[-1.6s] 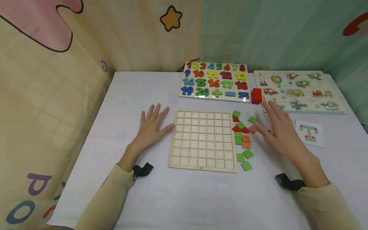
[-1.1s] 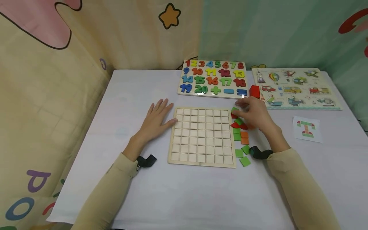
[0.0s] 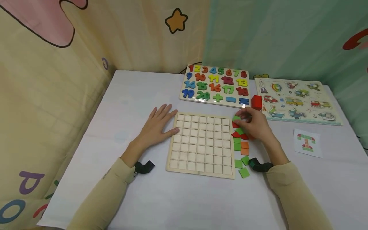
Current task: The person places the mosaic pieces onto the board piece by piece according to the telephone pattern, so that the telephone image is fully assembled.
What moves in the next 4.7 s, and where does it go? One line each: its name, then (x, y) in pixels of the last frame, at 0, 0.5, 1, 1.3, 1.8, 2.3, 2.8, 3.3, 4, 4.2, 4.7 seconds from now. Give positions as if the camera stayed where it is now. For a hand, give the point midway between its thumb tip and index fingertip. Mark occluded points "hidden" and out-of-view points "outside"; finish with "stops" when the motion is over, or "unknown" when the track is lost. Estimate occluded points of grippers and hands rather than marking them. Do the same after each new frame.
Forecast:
green square tile: (236, 119) (236, 119) (236, 119) (236, 117) (203, 115) (196, 123) (193, 127) (192, 129) (189, 131) stops
right hand: (236, 118) (236, 118) (235, 118) (237, 115) (203, 112) (195, 120) (192, 124) (190, 126) (195, 127) (207, 122) (238, 124)

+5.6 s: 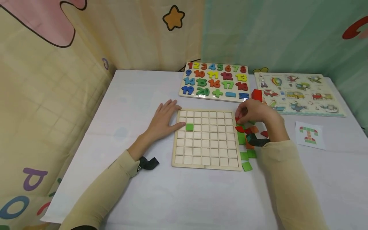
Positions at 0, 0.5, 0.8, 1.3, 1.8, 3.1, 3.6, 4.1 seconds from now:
red quarter-circle tile: (237, 119) (239, 118) (238, 120) (224, 115) (221, 121) stops
green square tile: hidden hidden hidden hidden hidden (241, 119) (225, 125) (222, 129)
right hand: (236, 121) (236, 122) (236, 121) (223, 117) (220, 118) (240, 116) (224, 122) (221, 126)

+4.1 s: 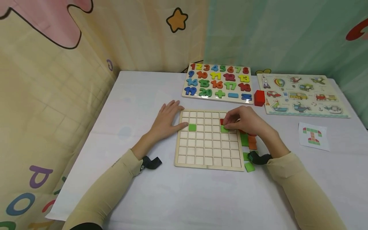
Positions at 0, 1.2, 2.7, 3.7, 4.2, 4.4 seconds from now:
red quarter-circle tile: hidden (243, 126) (193, 121) stops
green square tile: hidden hidden (243, 129) (243, 129) (242, 124) (239, 121)
right hand: (224, 126) (240, 128) (190, 119) (240, 129) (242, 123) (239, 119)

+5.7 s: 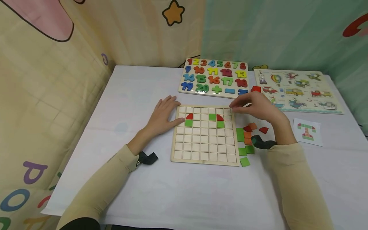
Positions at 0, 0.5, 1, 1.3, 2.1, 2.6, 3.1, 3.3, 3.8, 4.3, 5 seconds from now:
red quarter-circle tile: (263, 130) (263, 130) (263, 130) (263, 130) (255, 120) (222, 136) (212, 141) (212, 141) (212, 141) (212, 140) (215, 134)
right hand: (231, 110) (252, 120) (258, 125) (261, 128) (253, 120) (222, 135) (213, 141) (211, 143) (209, 143) (211, 141) (224, 129)

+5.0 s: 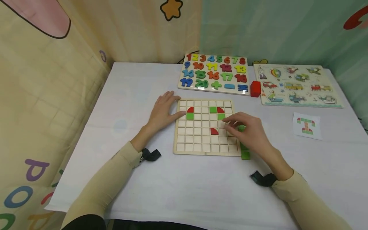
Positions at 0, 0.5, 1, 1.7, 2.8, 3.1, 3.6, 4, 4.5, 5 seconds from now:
orange square tile: (253, 121) (254, 121) (255, 122) (248, 116) (206, 130) stops
right hand: (224, 125) (248, 120) (252, 122) (246, 113) (203, 128) (203, 129) (217, 123) (242, 119) (248, 122) (244, 117)

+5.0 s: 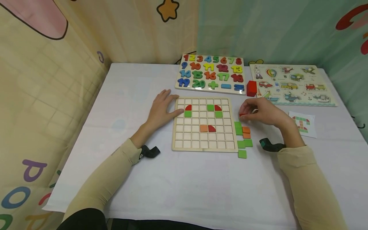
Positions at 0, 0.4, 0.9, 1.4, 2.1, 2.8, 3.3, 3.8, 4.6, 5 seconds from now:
red quarter-circle tile: (242, 116) (226, 117) (207, 123) (199, 126) (195, 129) stops
orange square tile: (246, 130) (246, 130) (246, 130) (246, 130) (246, 130) (246, 130) (246, 130) (246, 130) (238, 119) (209, 112)
right hand: (240, 116) (224, 116) (207, 121) (199, 124) (194, 128) (207, 128) (212, 125) (241, 125) (237, 117) (209, 112)

